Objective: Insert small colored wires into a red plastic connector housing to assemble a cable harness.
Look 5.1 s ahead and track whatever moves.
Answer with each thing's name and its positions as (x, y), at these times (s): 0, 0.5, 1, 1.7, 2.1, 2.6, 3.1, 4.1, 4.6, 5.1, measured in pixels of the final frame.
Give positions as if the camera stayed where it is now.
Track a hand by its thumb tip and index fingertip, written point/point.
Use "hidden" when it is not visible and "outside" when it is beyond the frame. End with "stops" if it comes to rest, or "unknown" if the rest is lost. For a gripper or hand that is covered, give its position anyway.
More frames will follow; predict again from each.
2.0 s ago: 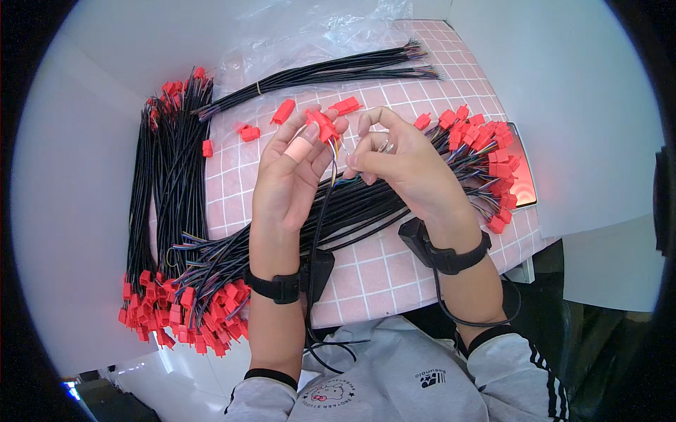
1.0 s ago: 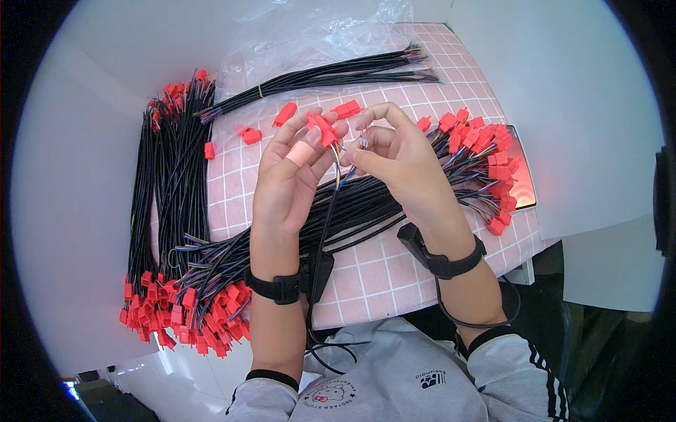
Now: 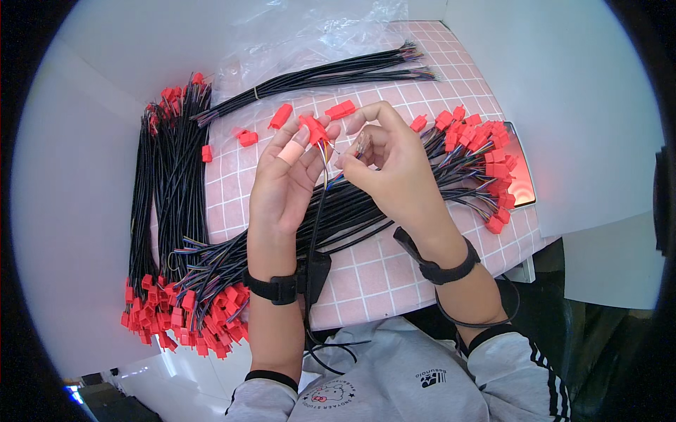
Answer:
red connector housing: (314, 130) (324, 135) (321, 132) (304, 122) (303, 123) (302, 123) (302, 121) (311, 126) stops
left hand: (302, 131)/(309, 115) (314, 134)/(318, 118) (313, 132)/(316, 115) (289, 128)/(293, 106) (290, 127)/(294, 107) (291, 126)/(291, 107) (288, 124)/(296, 107) (303, 124)/(309, 110) stops
right hand: (344, 157)/(355, 133) (341, 156)/(350, 131) (338, 155)/(351, 129) (349, 140)/(352, 120) (348, 141)/(344, 129) (350, 131)/(350, 119) (336, 151)/(336, 148) (340, 158)/(348, 155) (334, 153)/(336, 148) (336, 148)/(339, 152)

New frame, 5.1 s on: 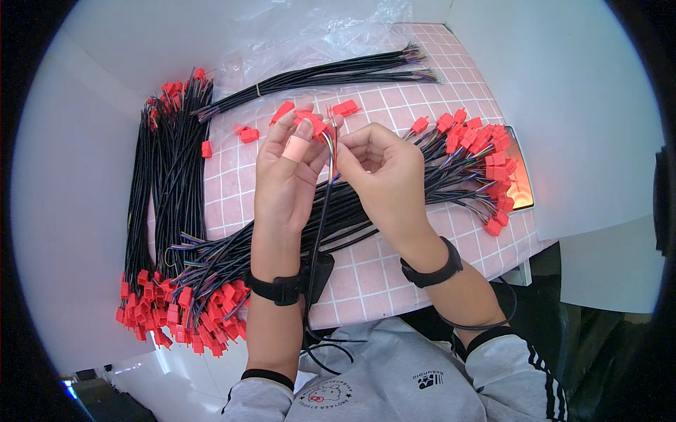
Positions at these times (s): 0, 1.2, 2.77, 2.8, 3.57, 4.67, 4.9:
left hand: (304, 123)/(308, 107) (310, 124)/(312, 107) (318, 128)/(313, 115) (319, 128)/(313, 115) (321, 128)/(314, 114) (309, 123)/(308, 108) (309, 122)/(309, 109)
right hand: (339, 146)/(342, 150) (344, 155)/(357, 157) (342, 149)/(347, 150) (343, 149)/(348, 151) (343, 134)/(342, 131) (355, 131)/(347, 123) (355, 130)/(347, 124)

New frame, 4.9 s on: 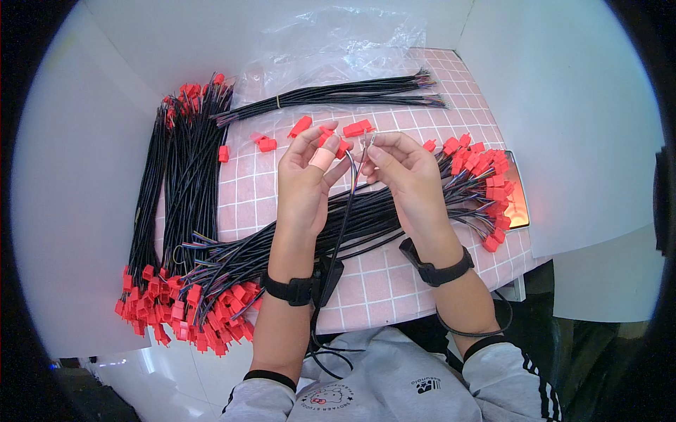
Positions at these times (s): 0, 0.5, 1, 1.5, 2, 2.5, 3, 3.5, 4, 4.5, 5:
left hand: (333, 138)/(332, 126) (333, 138)/(333, 129) (333, 139)/(333, 133) (339, 141)/(343, 137) (331, 143)/(340, 136) (328, 140)/(337, 130) (329, 140)/(336, 132) (326, 140)/(335, 127) (323, 138)/(333, 122) (323, 141)/(334, 120) (318, 140)/(331, 119)
right hand: (374, 148)/(367, 142) (371, 154)/(368, 143) (369, 156)/(364, 148) (374, 152)/(367, 143) (358, 173)/(347, 155) (355, 174)/(345, 154) (358, 166)/(356, 158) (365, 160)/(359, 157) (374, 152)/(365, 153) (381, 149)/(369, 148) (365, 167)/(358, 178)

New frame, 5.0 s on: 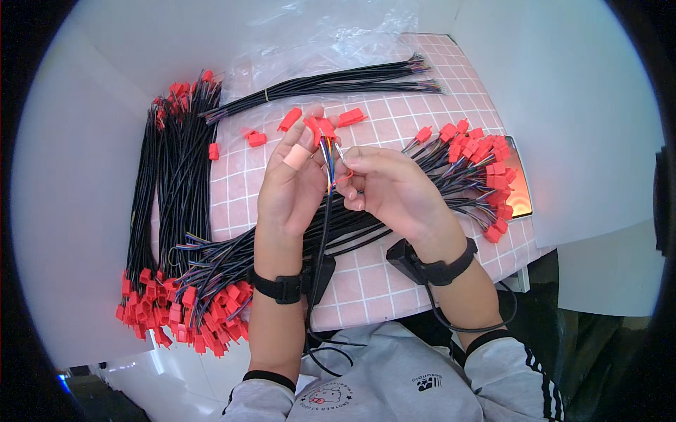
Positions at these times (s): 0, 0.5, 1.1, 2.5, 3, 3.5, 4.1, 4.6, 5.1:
red connector housing: (321, 130) (327, 131) (331, 134) (326, 134) (322, 137) (321, 141) (322, 140) (320, 142) (326, 144)
left hand: (303, 133)/(318, 110) (312, 133)/(323, 111) (320, 137)/(329, 110) (317, 134)/(325, 117) (317, 132)/(319, 127) (318, 133)/(319, 131) (316, 131)/(315, 133) (318, 133)/(313, 133) (327, 137)/(323, 136)
right hand: (354, 159)/(346, 170) (356, 153)/(350, 167) (356, 151)/(348, 166) (350, 165)/(361, 165) (352, 161)/(352, 160) (351, 157)/(352, 152) (351, 152)/(347, 155) (348, 152)/(342, 163) (347, 155)/(344, 169)

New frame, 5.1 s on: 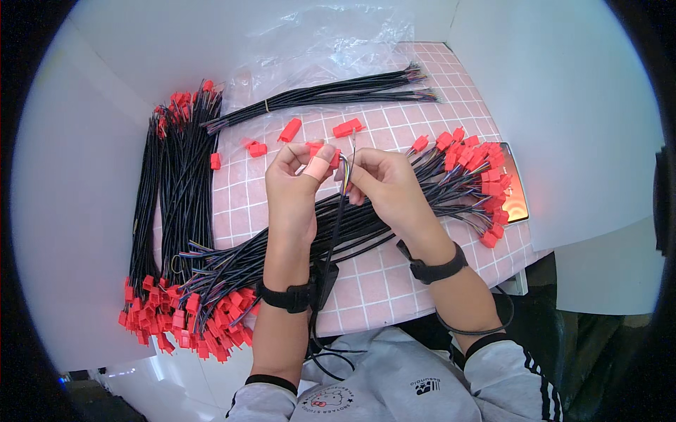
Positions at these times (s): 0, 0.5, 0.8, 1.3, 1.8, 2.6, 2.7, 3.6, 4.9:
red connector housing: (325, 155) (326, 153) (327, 153) (321, 142) (320, 139) (328, 142) (327, 144) (325, 144) (315, 143)
black cable with colored wires: (324, 277) (322, 278) (321, 280) (328, 280) (316, 279) (320, 278) (320, 280) (329, 264) (323, 277)
left hand: (326, 148)/(322, 147) (325, 149)/(320, 144) (328, 150)/(323, 145) (317, 145)/(319, 127) (309, 145)/(320, 121) (316, 146)/(325, 124) (318, 147)/(325, 126) (323, 145)/(323, 132) (319, 145)/(315, 125)
right hand: (346, 166)/(343, 179) (347, 172)/(347, 177) (345, 173)/(345, 177) (362, 151)/(356, 147) (353, 166)/(346, 176) (348, 173)/(355, 167) (352, 174)/(361, 167) (352, 160)/(355, 158) (342, 166)/(332, 178)

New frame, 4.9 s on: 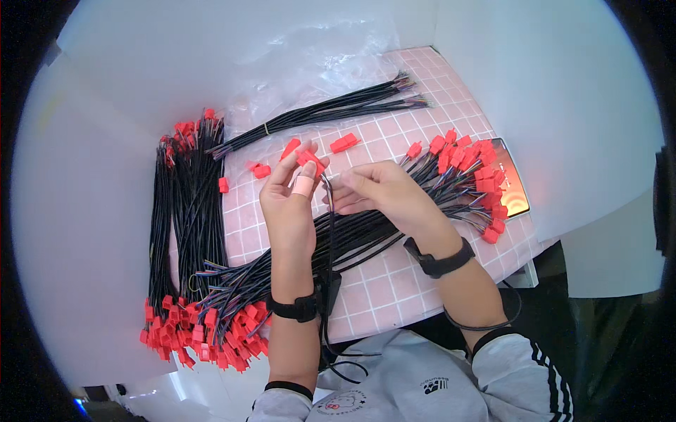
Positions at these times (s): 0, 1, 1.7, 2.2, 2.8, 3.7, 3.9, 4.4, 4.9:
black cable with colored wires: hidden hidden hidden (354, 38) (326, 289) (302, 291) (307, 288) (346, 265) (344, 269)
red connector housing: (262, 171) (262, 171) (262, 171) (262, 171) (262, 171) (272, 161) (308, 144) (362, 140) (346, 154)
left hand: (315, 165)/(310, 146) (229, 289)/(238, 269) (281, 149)/(273, 126) (272, 146)/(268, 124) (301, 184)/(312, 171) (246, 191)/(253, 174) (272, 166)/(285, 150) (349, 148)/(360, 144) (360, 173)/(358, 162)
right hand: (338, 182)/(330, 193) (459, 131)/(471, 119) (339, 110)/(334, 106) (424, 17)/(410, 10) (338, 275)/(330, 271) (279, 169)/(274, 153) (317, 153)/(307, 134) (373, 139)/(371, 123) (361, 159)/(360, 151)

